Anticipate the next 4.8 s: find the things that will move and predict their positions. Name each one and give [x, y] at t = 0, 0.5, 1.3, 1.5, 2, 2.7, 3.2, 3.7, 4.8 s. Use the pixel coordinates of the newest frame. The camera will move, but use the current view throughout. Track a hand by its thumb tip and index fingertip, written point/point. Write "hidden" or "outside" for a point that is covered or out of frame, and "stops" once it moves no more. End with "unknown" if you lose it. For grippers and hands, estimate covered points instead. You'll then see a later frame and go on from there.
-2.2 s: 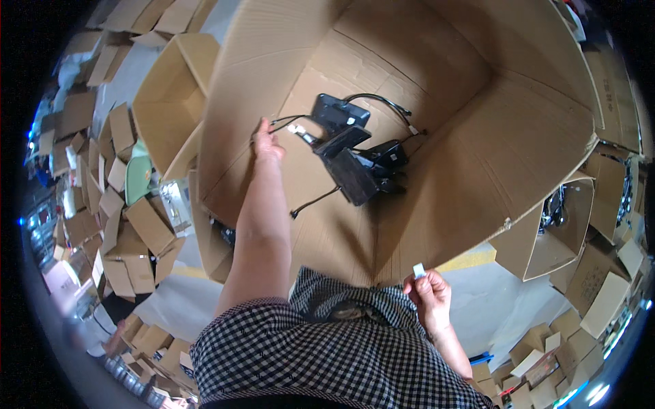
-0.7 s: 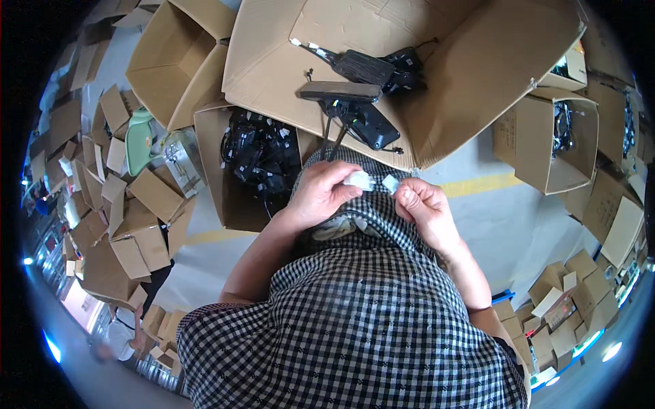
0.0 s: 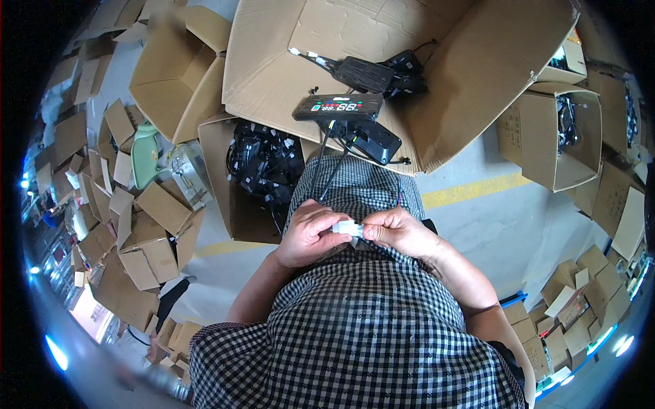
white test plug with colored wires: [357, 230] [365, 204] [354, 219] [370, 226] [446, 290] [370, 193] [425, 163] [425, 163] [407, 160]
black display unit with cable: [362, 75] [362, 75] [362, 75] [362, 75] [362, 75] [362, 75] [362, 75] [367, 93] [333, 110]
left hand: [351, 239]/[348, 220] [347, 222]/[353, 210] [356, 233]/[356, 214] [367, 240]/[369, 216] [435, 282]/[451, 274] [231, 220]/[228, 207] [328, 67]/[330, 62] [331, 92]/[329, 83] [363, 159]/[370, 123]
right hand: [363, 231]/[363, 244] [373, 210]/[378, 211] [359, 198]/[364, 208] [365, 133]/[375, 126] [379, 113]/[373, 104] [391, 204]/[391, 209] [438, 170]/[427, 167] [435, 171]/[427, 170] [428, 166]/[412, 170]

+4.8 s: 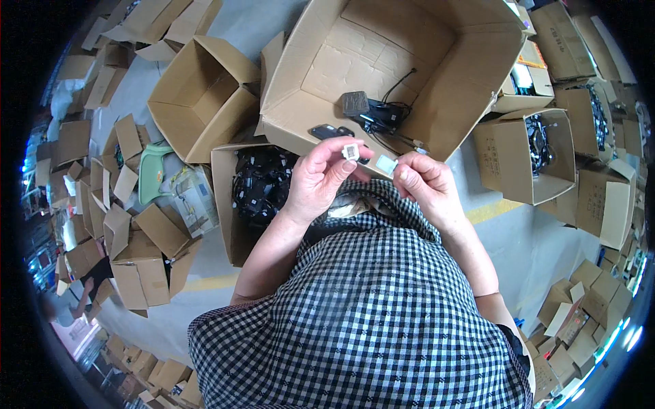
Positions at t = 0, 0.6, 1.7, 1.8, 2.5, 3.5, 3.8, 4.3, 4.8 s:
white test plug with colored wires: [386, 165] [379, 182] [341, 226] [340, 226] [369, 226] [365, 196] [340, 206] [319, 248] [309, 215]
black display unit with cable: [332, 133] [341, 140] [250, 143] [250, 149] hidden hidden hidden hidden hidden
pair of black display units with cables: [364, 108] [364, 108] [364, 108] [364, 108] [332, 116] [303, 163] [278, 165] [318, 159] [307, 156]
left hand: [354, 163]/[359, 139] [375, 189]/[377, 171] [236, 167]/[243, 159] [238, 175]/[244, 167] [380, 158]/[385, 144] [363, 207]/[361, 190] [339, 221]/[335, 205] [321, 253]/[318, 249] [322, 217]/[322, 211]
right hand: [401, 166]/[390, 173] [387, 181]/[383, 191] [351, 224]/[355, 225] [350, 225]/[355, 227] [381, 226]/[384, 233] [369, 187]/[373, 200] [350, 204]/[357, 217] [320, 250]/[328, 253] [313, 214]/[321, 218]

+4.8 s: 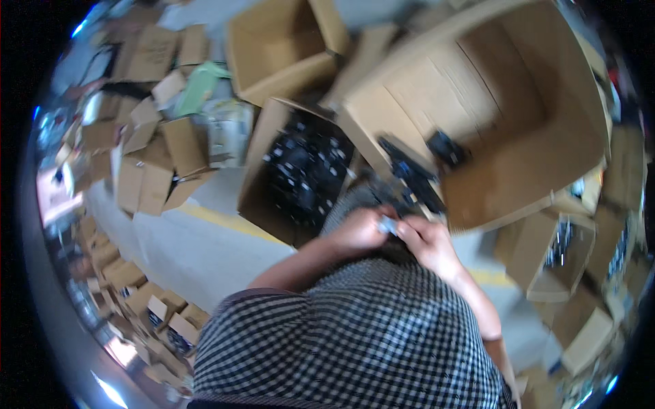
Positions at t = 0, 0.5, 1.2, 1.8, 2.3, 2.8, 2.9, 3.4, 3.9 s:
white test plug with colored wires: [392, 226] [404, 233] [360, 241] [422, 235] [454, 238] [466, 243] [471, 240] [498, 238] [483, 251]
pair of black display units with cables: [410, 172] [386, 190] [426, 188] [389, 180] hidden hidden hidden hidden hidden
black display unit with cable: [446, 149] [446, 149] [446, 149] [446, 149] [446, 149] [432, 163] [438, 169] [460, 190] [455, 198]
left hand: [393, 229]/[393, 223] [397, 232]/[397, 221] [371, 245]/[366, 230] [296, 224]/[299, 221] [470, 176]/[467, 169] [445, 184]/[440, 180] [449, 186]/[443, 182] [472, 231]/[483, 220] [466, 242]/[479, 232]
right hand: [399, 229]/[400, 233] [408, 231]/[413, 244] [366, 241]/[368, 244] [426, 238]/[424, 246] [459, 241]/[454, 247] [472, 250]/[467, 255] [478, 245]/[470, 253] [504, 246]/[491, 255] [493, 251]/[482, 261]

